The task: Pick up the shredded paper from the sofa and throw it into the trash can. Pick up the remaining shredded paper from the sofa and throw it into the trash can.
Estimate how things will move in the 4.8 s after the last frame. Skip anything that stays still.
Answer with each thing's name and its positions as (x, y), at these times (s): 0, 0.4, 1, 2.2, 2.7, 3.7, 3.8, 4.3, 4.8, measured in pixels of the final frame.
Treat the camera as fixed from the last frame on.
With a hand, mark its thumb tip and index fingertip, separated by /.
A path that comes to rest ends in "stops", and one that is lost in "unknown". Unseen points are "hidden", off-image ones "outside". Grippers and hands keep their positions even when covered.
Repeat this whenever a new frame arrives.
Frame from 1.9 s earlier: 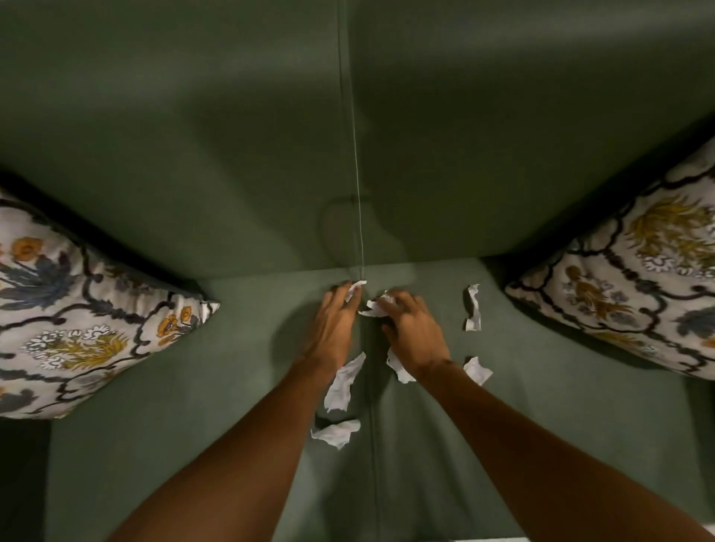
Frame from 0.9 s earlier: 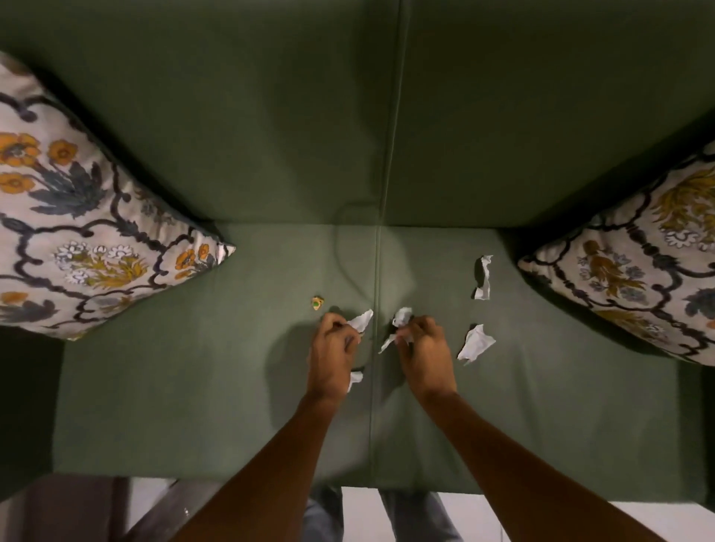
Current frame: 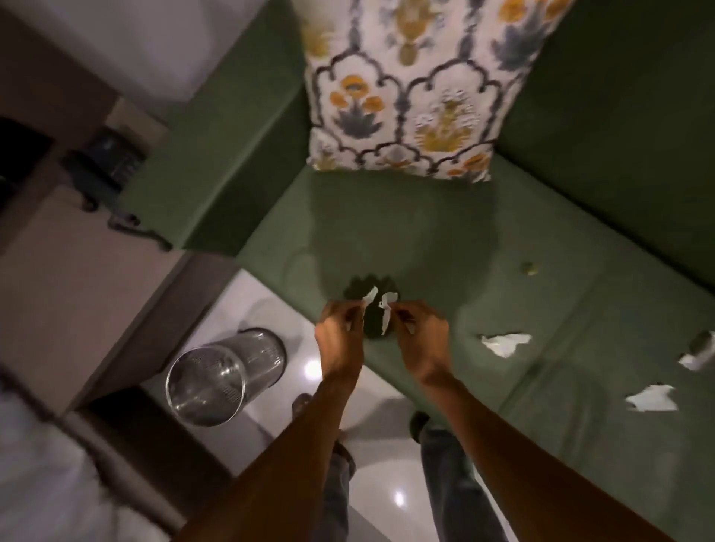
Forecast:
long white paper scrap: (370, 296) (212, 352) hidden hidden hidden hidden hidden hidden hidden
crumpled white paper scrap: (388, 305) (246, 367) (210, 375) hidden hidden hidden hidden hidden hidden
torn white paper scrap: (505, 343) (505, 343) hidden (502, 347) (539, 344) (645, 375) (644, 366) (570, 317) (321, 339)
narrow white paper strip: (699, 353) (699, 353) (699, 353) (699, 353) (699, 353) (668, 347) (655, 335) (524, 297) (287, 366)
wide white paper scrap: (652, 398) (652, 398) (652, 398) (652, 398) (652, 398) (651, 393) (650, 382) (584, 334) hidden
small yellow scrap: (530, 268) (530, 268) (530, 268) (530, 268) (543, 280) hidden hidden hidden hidden
left hand: (357, 308)/(361, 306) (209, 368)/(212, 364) (189, 406)/(188, 386) (533, 289)/(536, 265) (549, 287)/(551, 281) (666, 342)/(678, 342) (652, 329)/(666, 330) (523, 298)/(530, 293) (280, 370)/(285, 370)
right hand: (397, 313)/(391, 306) (255, 361)/(247, 371) (211, 401)/(212, 378) (507, 373)/(499, 343) (558, 353)/(554, 346) (661, 399)/(669, 389) (661, 389)/(670, 381) (589, 331)/(588, 327) (328, 353)/(328, 349)

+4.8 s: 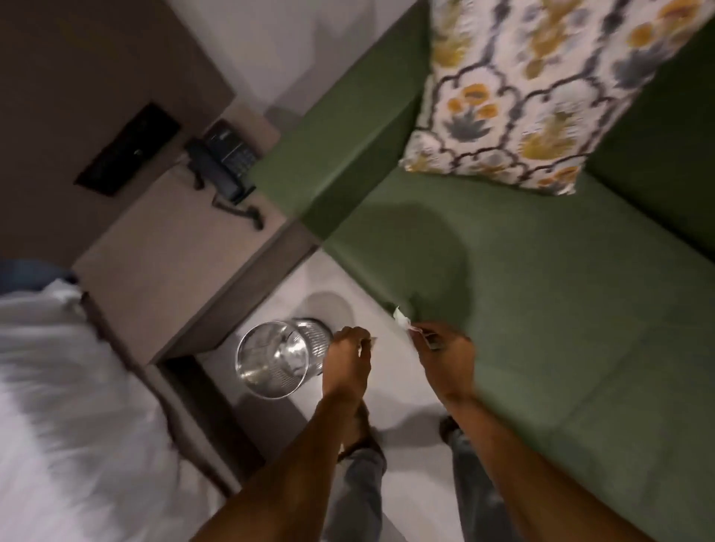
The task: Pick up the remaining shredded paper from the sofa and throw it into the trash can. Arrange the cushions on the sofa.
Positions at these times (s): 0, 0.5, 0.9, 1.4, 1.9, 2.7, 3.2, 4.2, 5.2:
torn white paper scrap: (403, 320) (272, 353) (268, 354) hidden hidden hidden hidden hidden hidden
narrow white paper strip: (370, 340) (297, 348) (254, 353) hidden hidden hidden hidden hidden hidden
floral cushion: (536, 84) (536, 84) (536, 84) (536, 84) (536, 84) (585, 111) (569, 147) stops
left hand: (365, 342)/(369, 342) (257, 369)/(259, 364) (253, 373)/(246, 361) (295, 301)/(285, 293) (442, 171)/(409, 163) (537, 78)/(507, 83) (572, 181)/(508, 151) outside outside
right hand: (413, 331)/(412, 328) (282, 357)/(284, 355) (263, 366)/(273, 345) (329, 317)/(332, 289) (493, 200)/(524, 183) (655, 157)/(640, 159) (675, 214)/(672, 224) outside outside

